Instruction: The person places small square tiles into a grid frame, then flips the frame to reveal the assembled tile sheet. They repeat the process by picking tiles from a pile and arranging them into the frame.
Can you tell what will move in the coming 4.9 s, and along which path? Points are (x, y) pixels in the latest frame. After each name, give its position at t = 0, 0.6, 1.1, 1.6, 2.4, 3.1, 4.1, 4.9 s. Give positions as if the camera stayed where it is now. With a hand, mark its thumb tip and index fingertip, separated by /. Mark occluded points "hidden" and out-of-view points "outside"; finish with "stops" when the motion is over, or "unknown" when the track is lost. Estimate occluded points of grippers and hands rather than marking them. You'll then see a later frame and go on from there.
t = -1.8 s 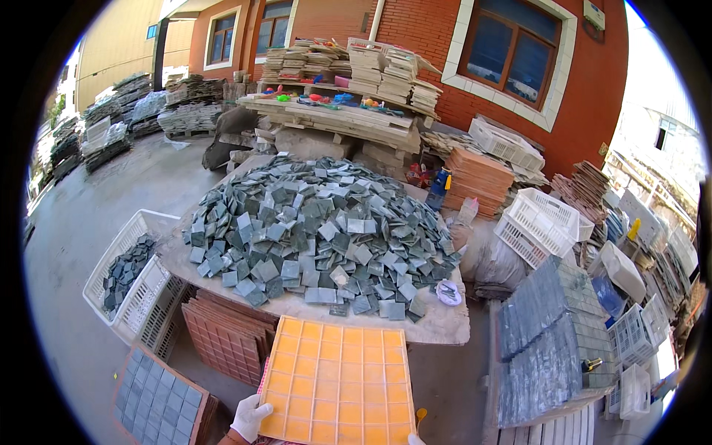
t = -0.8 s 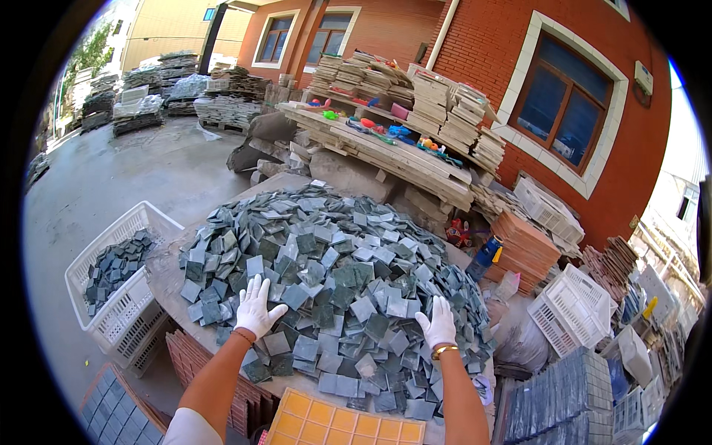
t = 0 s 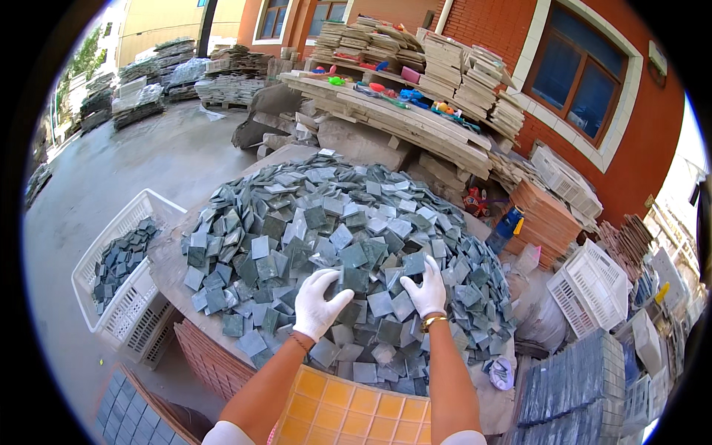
yellow plastic grid frame: (354, 415) (355, 432) outside (340, 440) outside stops
handful of grey-green square tiles: hidden hidden hidden hidden (371, 326) (368, 430) (342, 444) outside
left hand: (350, 293)/(340, 274) (289, 397)/(275, 384) (279, 438)/(287, 431) (283, 393)/(263, 380) (365, 320)/(354, 287) outside/(376, 409) outside/(308, 421) (339, 416)/(326, 379)
right hand: (403, 278)/(422, 259) (433, 403)/(452, 385) outside (420, 433)/(440, 412) (386, 314)/(401, 298) (409, 438)/(400, 401) outside/(348, 444) (351, 392)/(358, 367)

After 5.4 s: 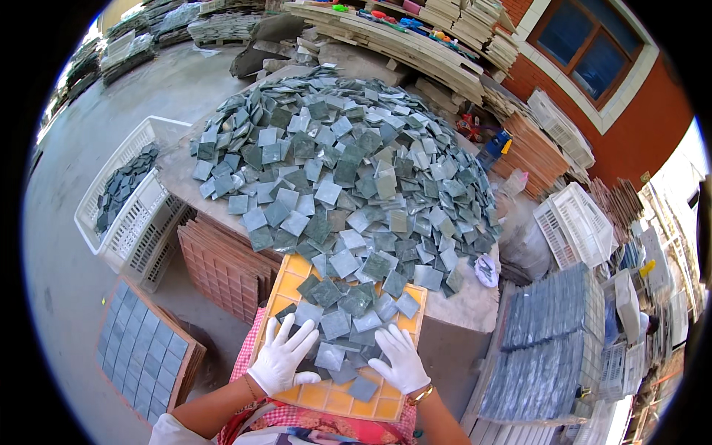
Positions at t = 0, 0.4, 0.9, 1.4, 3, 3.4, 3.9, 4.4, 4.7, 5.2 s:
left hand: (322, 377)/(314, 334) (329, 387)/(324, 341) (351, 347)/(352, 306) unknown
right hand: (371, 358)/(378, 333) (412, 315)/(424, 299) (417, 251)/(429, 253) (406, 248)/(410, 241) (393, 381)/(397, 365) (389, 372)/(394, 354) (361, 306)/(363, 282) (354, 377)/(357, 355) (320, 367)/(327, 337) (369, 394)/(382, 367)

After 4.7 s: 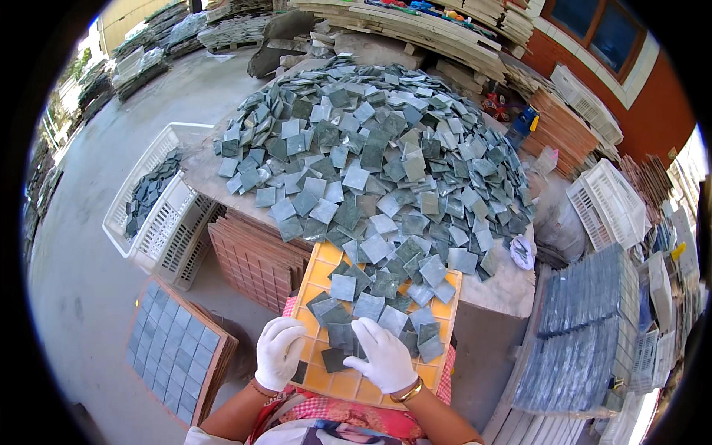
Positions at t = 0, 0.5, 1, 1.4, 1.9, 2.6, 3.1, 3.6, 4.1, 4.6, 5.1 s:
dark green square tile: (335, 359) (340, 360) (334, 357) (335, 357) (321, 362) (316, 378) stops
grey square tile: hidden (403, 369) (420, 398) stops
blue-grey square tile: (392, 379) (392, 378) (391, 376) (391, 376) (412, 373) (394, 395) stops
blue-grey square tile: hidden (374, 364) (374, 364) (374, 364) (374, 364) (374, 364) (374, 364) (378, 363) (404, 372) hidden hidden
dark green square tile: hidden hidden hidden hidden (368, 350) (368, 350) (368, 350) (368, 350) (375, 360) (327, 355) hidden
left hand: (303, 340)/(304, 331) (339, 380)/(338, 346) (316, 367)/(315, 337) (334, 376)/(333, 342) (322, 378)/(323, 349) (314, 394)/(321, 362) (315, 389)/(322, 363) (346, 377)/(355, 350) (367, 371)/(378, 346) (323, 348)/(330, 344) (296, 316)/(297, 289)
right hand: (352, 356)/(359, 325) (401, 384)/(415, 356) (416, 412)/(428, 387) (405, 405)/(415, 381) (420, 376)/(417, 360) (396, 405)/(400, 384) (399, 359)/(406, 345) (372, 376)/(386, 350) (417, 369)/(412, 357) (408, 380)/(404, 365) (370, 370)/(383, 347)

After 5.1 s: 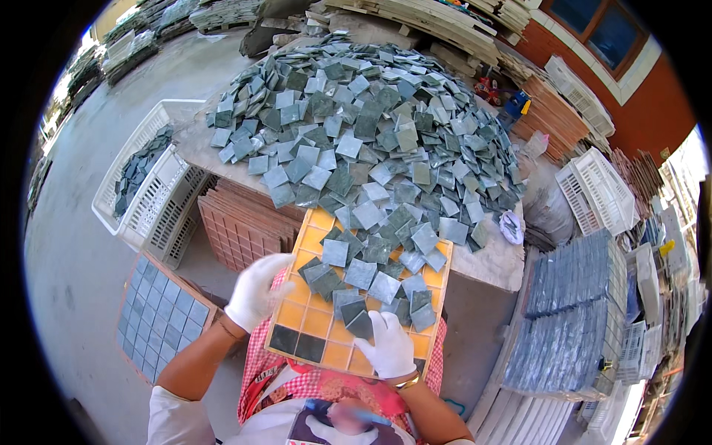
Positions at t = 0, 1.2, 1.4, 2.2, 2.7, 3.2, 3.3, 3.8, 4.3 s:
dark green square tile: (362, 325) (356, 361) (358, 363) stops
left hand: (285, 284)/(286, 256) (324, 374)/(333, 348) (329, 371)/(334, 346) (342, 371)/(357, 352) (332, 362)/(338, 345) (334, 363)/(340, 347) stops
right hand: (360, 341)/(373, 316) (354, 374)/(358, 346) (356, 376)/(361, 352) (393, 373)/(398, 360) (394, 365)/(393, 349) (386, 377)/(390, 351) (384, 379)/(387, 351) (400, 370)/(405, 348) (382, 375)/(385, 357)

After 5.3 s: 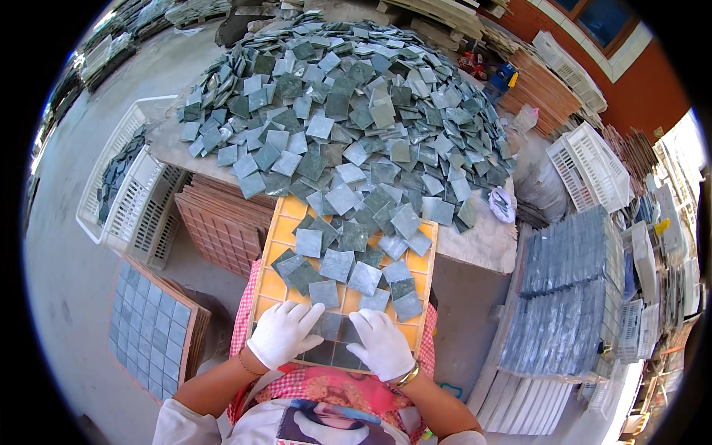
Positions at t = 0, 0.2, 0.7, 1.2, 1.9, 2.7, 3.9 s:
grey square tile: (324, 295) (324, 295) (324, 295) (324, 295) (324, 295) (308, 300) (297, 317)
blue-grey square tile: (375, 301) (375, 301) (375, 301) (375, 301) (375, 304) (379, 333) (380, 334)
left hand: (318, 338)/(320, 306) (316, 342)/(319, 313) (314, 320)/(311, 314) (317, 336)/(322, 310) (320, 339)/(327, 316) (306, 318)/(305, 286) (293, 331)/(299, 301)
right hand: (352, 347)/(355, 315) (356, 346)/(360, 316) (355, 342)/(358, 321) (372, 330)/(377, 314) (376, 315)/(381, 290) (383, 338)/(382, 319) (403, 318)/(422, 286)

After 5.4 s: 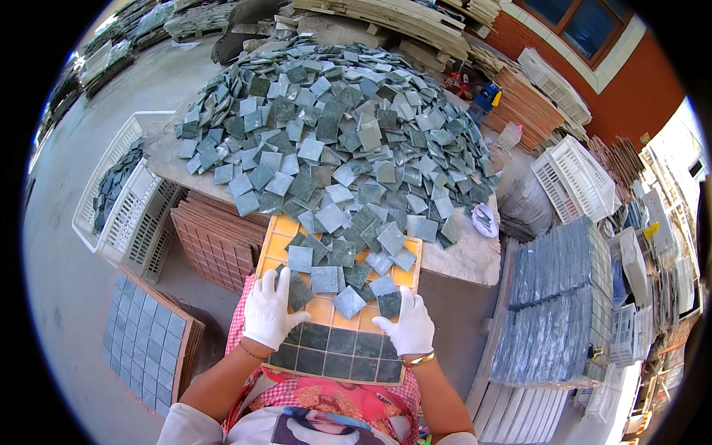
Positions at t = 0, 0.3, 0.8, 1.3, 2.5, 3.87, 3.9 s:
dark green square tile: (389, 304) (404, 315) (397, 324) (399, 323) (399, 323) hidden hidden
dark green square tile: (297, 293) (293, 294) (261, 318) (269, 322) hidden hidden hidden
left hand: (302, 315)/(285, 270) (290, 312)/(284, 278) (264, 335)/(258, 303) (266, 337)/(270, 311) (274, 314)/(280, 290) (318, 327)/(321, 302) (319, 326)/(321, 301)
right hand: (381, 319)/(403, 290) (402, 330)/(407, 300) (399, 330)/(395, 310) (311, 317)/(303, 290) (303, 313)/(304, 295) (353, 320)/(353, 306) (353, 317)/(353, 305)

